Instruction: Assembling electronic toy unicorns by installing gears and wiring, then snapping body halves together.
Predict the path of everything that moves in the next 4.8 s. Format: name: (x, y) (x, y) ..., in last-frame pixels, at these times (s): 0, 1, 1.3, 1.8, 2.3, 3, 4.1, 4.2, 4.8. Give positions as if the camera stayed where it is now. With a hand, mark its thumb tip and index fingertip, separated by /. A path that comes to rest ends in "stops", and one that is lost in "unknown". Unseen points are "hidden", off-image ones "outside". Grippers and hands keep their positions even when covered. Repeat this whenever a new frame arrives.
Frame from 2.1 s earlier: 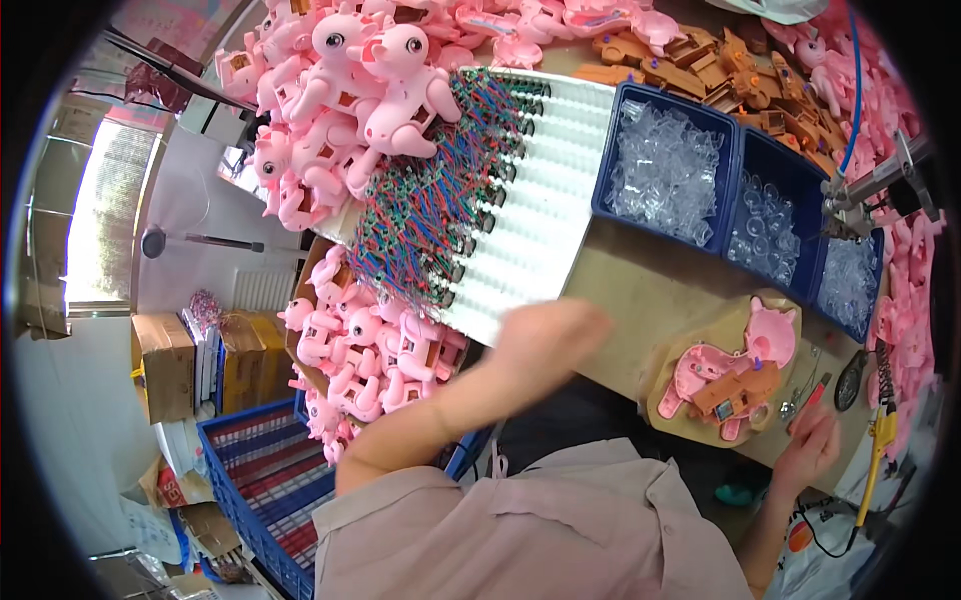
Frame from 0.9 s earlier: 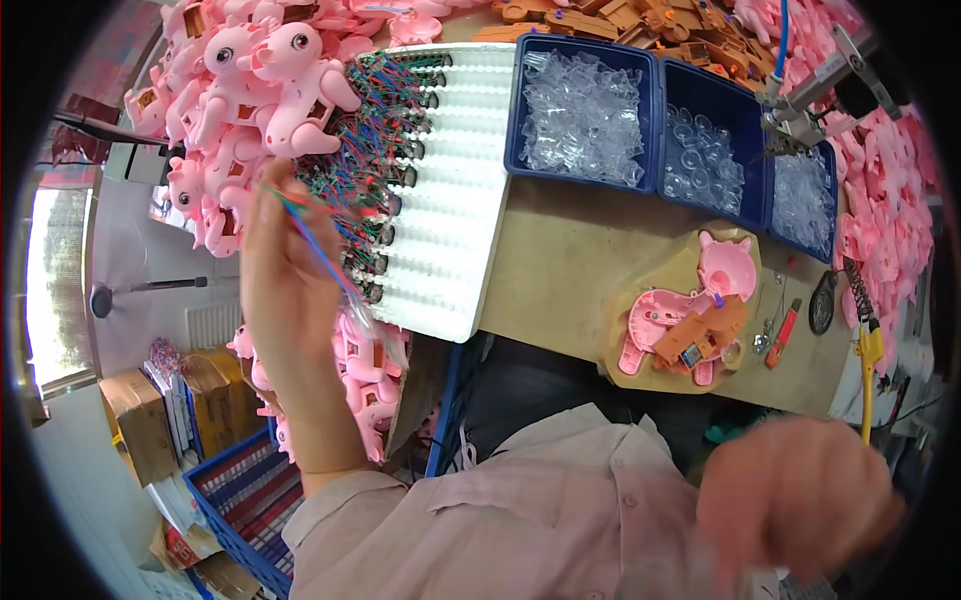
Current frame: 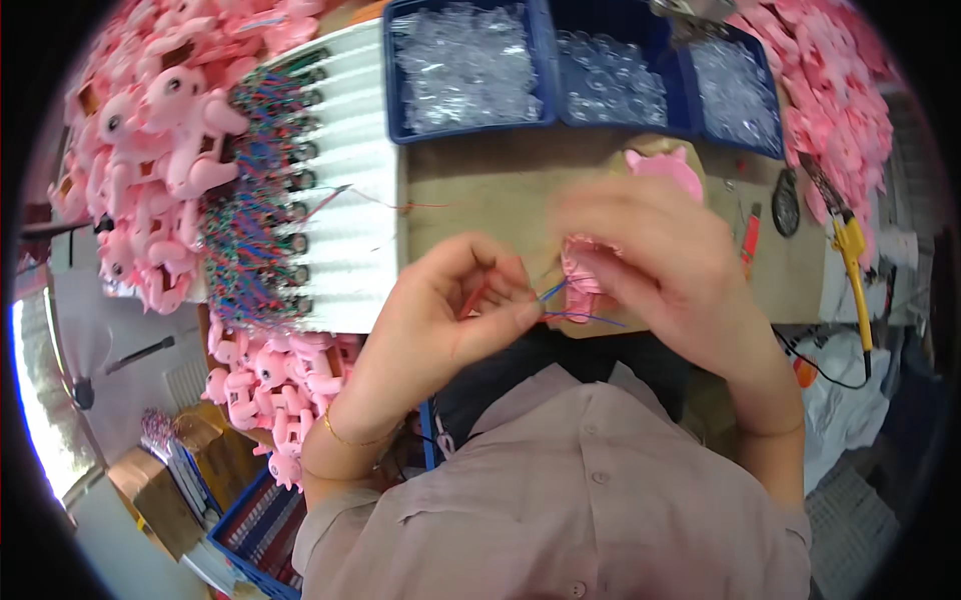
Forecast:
multicolored wire harness with speaker and LEDs: (538, 300) (607, 248) (589, 306) (610, 316) (550, 229) (571, 241) (562, 247) stops
yellow soldering iron: (848, 243) (848, 243) (848, 243) (848, 243) (848, 243) (854, 240) (721, 401) (717, 400) (693, 389)
left hand: (533, 303)/(529, 262) (576, 278)/(594, 245) (577, 304)/(591, 279) (595, 329)/(594, 321) (532, 254)/(539, 233) (584, 296)/(583, 278) (609, 293)/(606, 296) stops
right hand: (588, 250)/(570, 216) (647, 253)/(641, 232) (680, 277)/(675, 207) (653, 271)/(640, 262) (742, 252)/(735, 226) (850, 255)/(863, 231) (706, 446)/(761, 417) (701, 445)/(755, 418) (688, 434)/(691, 381)

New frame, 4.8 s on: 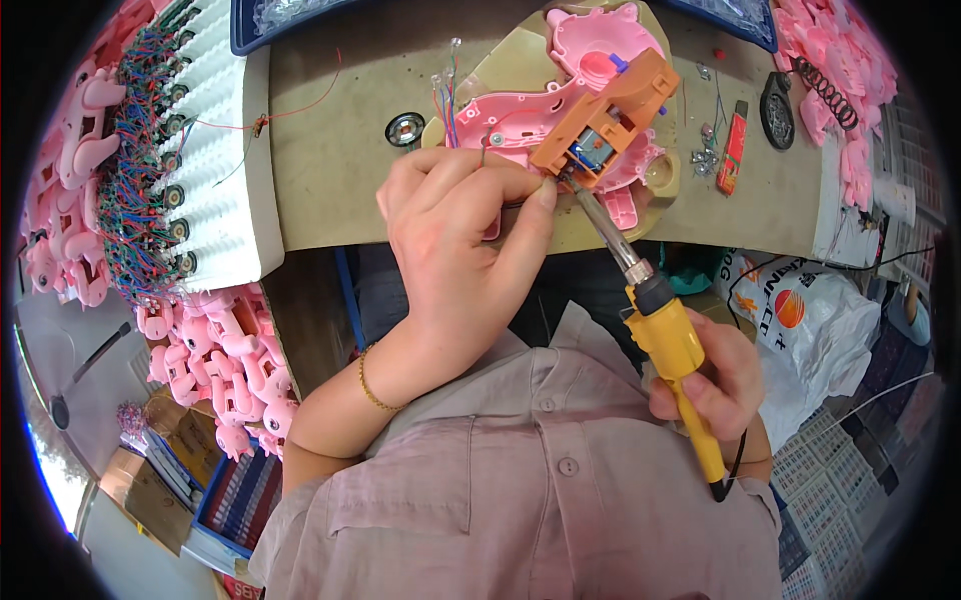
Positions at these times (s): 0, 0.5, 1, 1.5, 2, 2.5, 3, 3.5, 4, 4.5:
multicolored wire harness with speaker and LEDs: (452, 132) (451, 129) (468, 129) (461, 126) (462, 122) (473, 132) (464, 165) (510, 224) (510, 217) hidden
yellow soldering iron: (664, 333) (681, 345) (741, 314) (710, 314) (694, 319) (756, 299) (769, 290) (722, 328) (704, 330) (699, 337)
left hand: (535, 189)/(526, 195) (541, 192)/(531, 200) (540, 187)/(536, 176) (545, 186)/(540, 179) (543, 184)/(535, 177) (470, 196)/(509, 111) (533, 172)/(522, 142) (549, 202)/(551, 183) (552, 201)/(551, 188) unknown
right hand: (658, 391)/(660, 320) (672, 387)/(714, 346) (729, 402)/(740, 304) (702, 382)/(768, 315) (702, 390)/(717, 290) (744, 410)/(809, 312) (756, 388)/(823, 312) (723, 442)/(795, 348) (698, 396)/(761, 330) (685, 387)/(731, 327)

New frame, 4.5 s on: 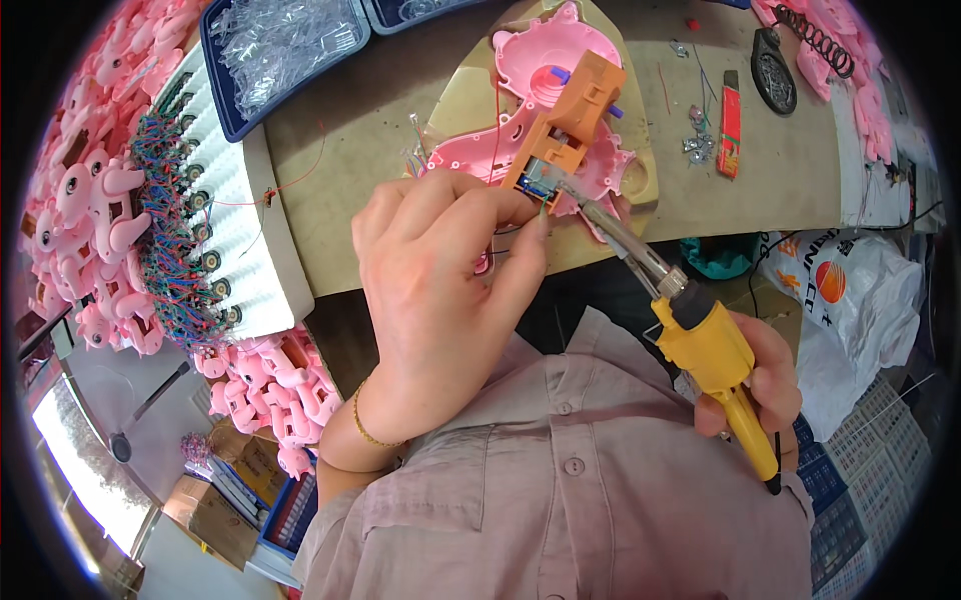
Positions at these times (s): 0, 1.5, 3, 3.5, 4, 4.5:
orange gearbox: (566, 132) (591, 95) (522, 137) stops
yellow soldering iron: (703, 342) (870, 220) (744, 262) (718, 282) (728, 273) (718, 290)
right hand: (691, 395)/(726, 335) (873, 265)/(879, 225) (751, 349)/(780, 241) (737, 333)/(684, 266) (726, 342)/(760, 250) (758, 333)/(679, 282)

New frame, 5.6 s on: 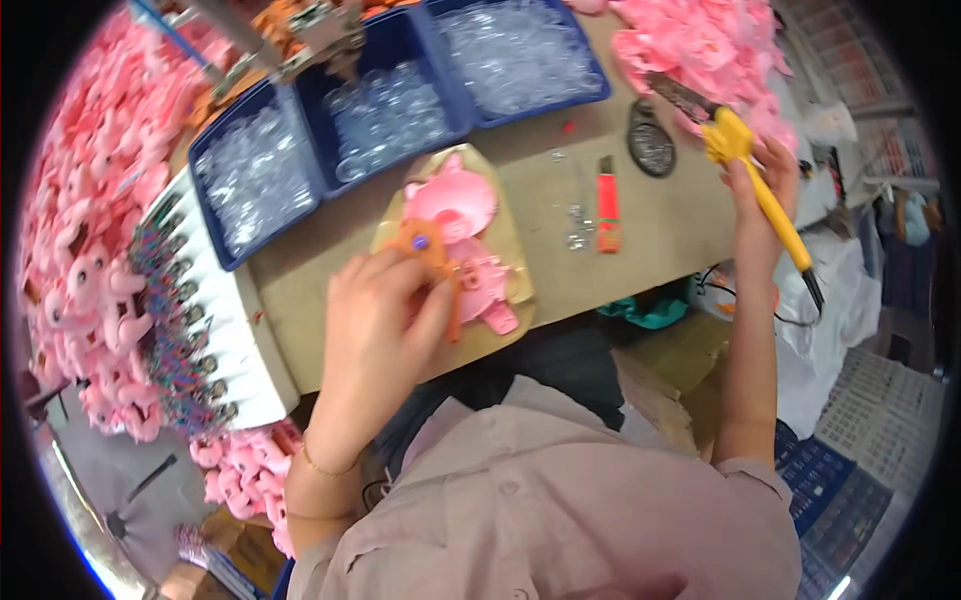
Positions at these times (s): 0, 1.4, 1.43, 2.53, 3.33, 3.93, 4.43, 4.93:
multicolored wire harness with speaker and LEDs: hidden (357, 275) (361, 275) (385, 324) (356, 261) (376, 254) (380, 250) (386, 273)
orange gearbox: (425, 270) hidden hidden (418, 337) (462, 299) (450, 367) (450, 356) (450, 356)
left hand: (439, 290)/(427, 291) (381, 343)/(367, 319) (382, 343)/(368, 322) (385, 354)/(377, 326) (372, 313)/(361, 286) (365, 257)/(373, 252) (392, 253)/(381, 239) (389, 259)/(390, 249)
right hand: (734, 163)/(744, 141) (399, 334)/(371, 313) (402, 337)/(377, 316) (386, 312)/(367, 298) (497, 257)/(495, 240) (496, 387)/(494, 374) (394, 251)/(377, 236) (491, 306)/(478, 296)

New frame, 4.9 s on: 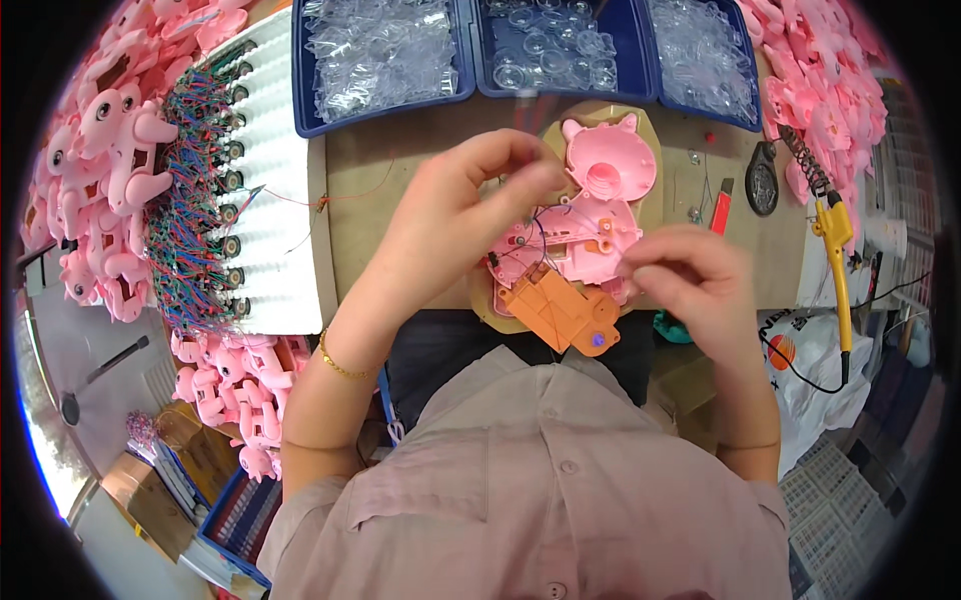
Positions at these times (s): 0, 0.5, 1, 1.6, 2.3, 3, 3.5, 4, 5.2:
multicolored wire harness with speaker and LEDs: (533, 202) (542, 213) (565, 194) (572, 182) (570, 190) (513, 169) (505, 184) stops
orange gearbox: (562, 312) (562, 312) (562, 312) (562, 312) (562, 312) (578, 283) (564, 255) (560, 253) (569, 245)
left hand: (558, 190)/(550, 179) (531, 206)/(534, 181) (547, 211)/(542, 191) (550, 206)/(546, 184) (549, 210)/(546, 189) (515, 154)/(523, 164) (474, 275)/(475, 255) (477, 306)/(500, 273) (510, 221)/(498, 203)
right hand: (637, 278)/(629, 264) (569, 242)/(568, 225) (567, 254)/(564, 233) (570, 252)/(565, 231) (573, 238)/(566, 222) (594, 318)/(595, 247) (585, 291)/(571, 223) (588, 303)/(564, 222) (583, 169)/(563, 137)

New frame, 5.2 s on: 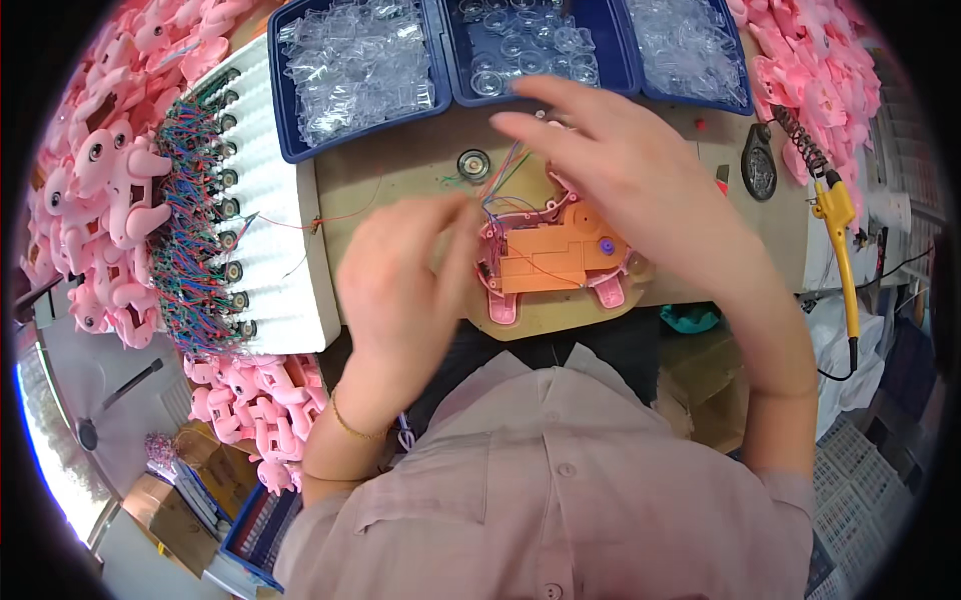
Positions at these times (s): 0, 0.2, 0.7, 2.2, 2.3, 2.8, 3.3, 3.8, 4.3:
multicolored wire harness with speaker and LEDs: (495, 187) (511, 178) (547, 223) (544, 205) (542, 206) (561, 251) (555, 245) (558, 231) (558, 243)
left hand: (500, 229)/(488, 212) (513, 207)/(487, 195) (528, 246)/(542, 221) (521, 213)/(519, 207) (519, 216)/(518, 212) (533, 280)/(546, 253) (539, 275)/(551, 258) (549, 292)/(557, 249) (550, 300)/(566, 279)
right hand: (571, 170)/(548, 139) (567, 159)/(554, 143) (510, 143)/(511, 125) (605, 182)/(602, 170) (635, 196)/(633, 183) (604, 297)/(600, 273) (643, 226)/(625, 215) (653, 252)/(662, 236) (655, 273)/(650, 269)

